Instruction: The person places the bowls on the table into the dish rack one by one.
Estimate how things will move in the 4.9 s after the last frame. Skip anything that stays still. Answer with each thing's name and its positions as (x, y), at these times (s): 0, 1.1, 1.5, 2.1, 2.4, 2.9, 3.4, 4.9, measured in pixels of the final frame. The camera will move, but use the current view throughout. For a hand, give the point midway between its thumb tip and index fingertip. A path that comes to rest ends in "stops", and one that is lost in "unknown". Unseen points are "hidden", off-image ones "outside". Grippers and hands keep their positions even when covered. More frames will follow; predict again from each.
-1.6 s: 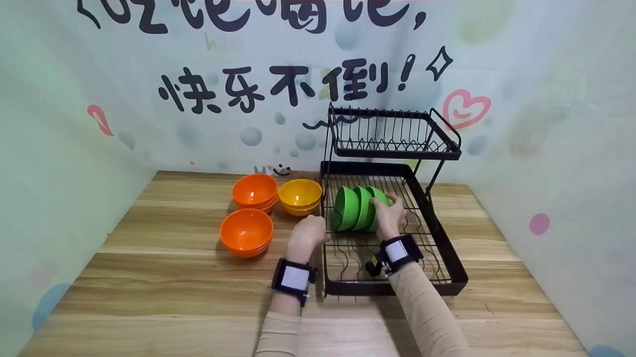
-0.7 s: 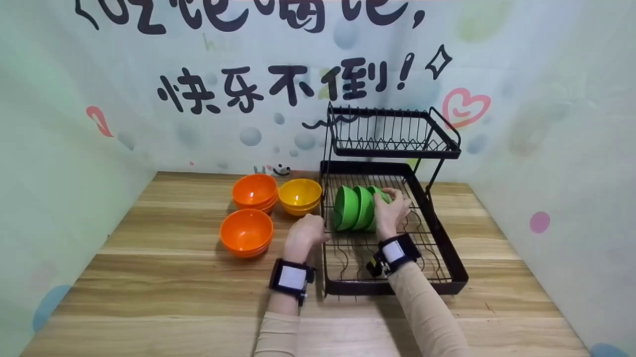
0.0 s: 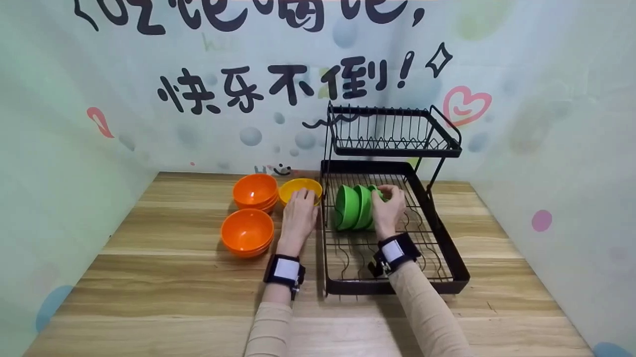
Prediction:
yellow plastic bowl: (300, 191) (301, 191) (301, 192) (303, 186) (304, 187) (314, 188) (328, 187) (352, 182)
left hand: (314, 194) (307, 198) (306, 197) (311, 192) (312, 196) (318, 201) (328, 202) (332, 206)
right hand: (375, 183) (356, 183) (345, 186) (345, 183) (347, 181) (347, 180) (351, 176) (369, 173)

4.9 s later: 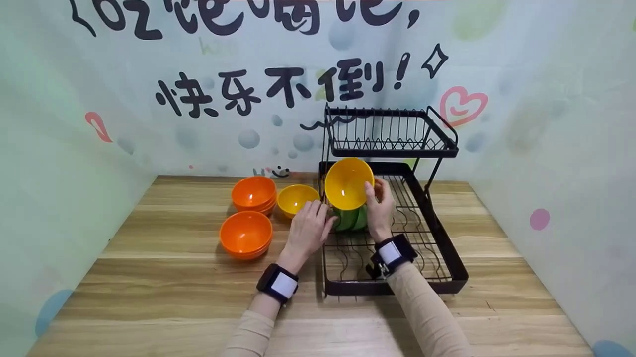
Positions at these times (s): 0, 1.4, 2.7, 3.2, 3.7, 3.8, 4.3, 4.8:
yellow plastic bowl: (350, 183) (369, 181) (409, 184) (402, 193) (398, 198) (396, 199) (391, 203) (390, 205)
left hand: (331, 207) (321, 216) stops
right hand: (366, 174) (383, 169) (415, 170) (404, 176) (398, 180) (396, 181) (393, 183) (392, 184)

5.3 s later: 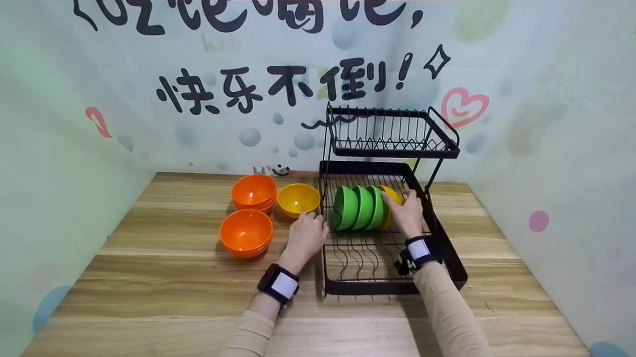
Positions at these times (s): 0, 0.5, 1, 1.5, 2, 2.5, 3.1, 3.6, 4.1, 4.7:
yellow plastic bowl: (298, 200) (298, 200) (298, 200) (298, 200) (298, 200) (299, 201) (298, 210) (298, 213) (298, 211) (307, 198)
left hand: (322, 216) (321, 216) (321, 216) (321, 212) (311, 206) (309, 212) (308, 218) (306, 222) (308, 218) (316, 208)

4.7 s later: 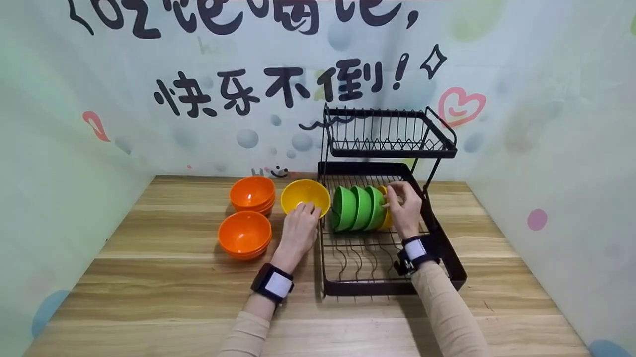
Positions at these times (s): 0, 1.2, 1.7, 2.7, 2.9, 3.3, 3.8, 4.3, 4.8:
yellow plastic bowl: (305, 199) (337, 196) (347, 201) (350, 205) (352, 206) (354, 206) (369, 194) (390, 184) (406, 182)
left hand: (314, 209) (338, 212) (345, 217) (350, 221) (351, 222) (352, 222) (343, 213) (329, 217) (326, 218)
right hand: (385, 179) (373, 183) (372, 183) (370, 186) (370, 186) (370, 185) (384, 177) (406, 173) (420, 173)

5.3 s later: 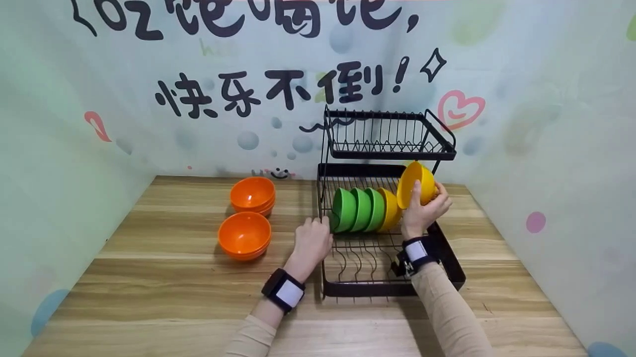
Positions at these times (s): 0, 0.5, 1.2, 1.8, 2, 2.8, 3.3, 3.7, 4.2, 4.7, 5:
yellow plastic bowl: (415, 185) (416, 192) (406, 202) (402, 207) stops
left hand: (326, 220) (326, 220) (326, 222) (326, 222) (326, 222) (326, 224) (326, 224) (326, 223) (326, 223) (323, 217) (311, 213)
right hand: (424, 175) (414, 177) (401, 185) (399, 188) (398, 188) (399, 190) (402, 188) (403, 187) (398, 183) (387, 182) (379, 185)

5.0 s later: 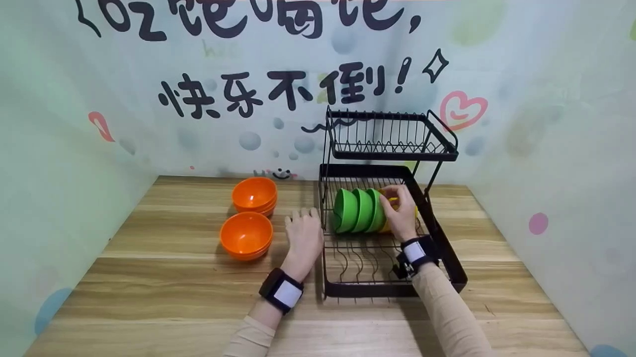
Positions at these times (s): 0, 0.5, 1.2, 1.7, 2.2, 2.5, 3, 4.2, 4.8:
orange plastic bowl: (246, 234) (246, 234) (246, 234) (246, 234) (246, 234) (247, 234) (250, 231) (317, 193) (354, 206)
left hand: (313, 214) (288, 208) (288, 218) (274, 214) (273, 220) (273, 218) (272, 215) (320, 205) (352, 222)
right hand: (380, 185) (372, 192) (369, 194) (370, 195) (369, 195) (370, 195) (369, 195) (367, 191) (369, 189)

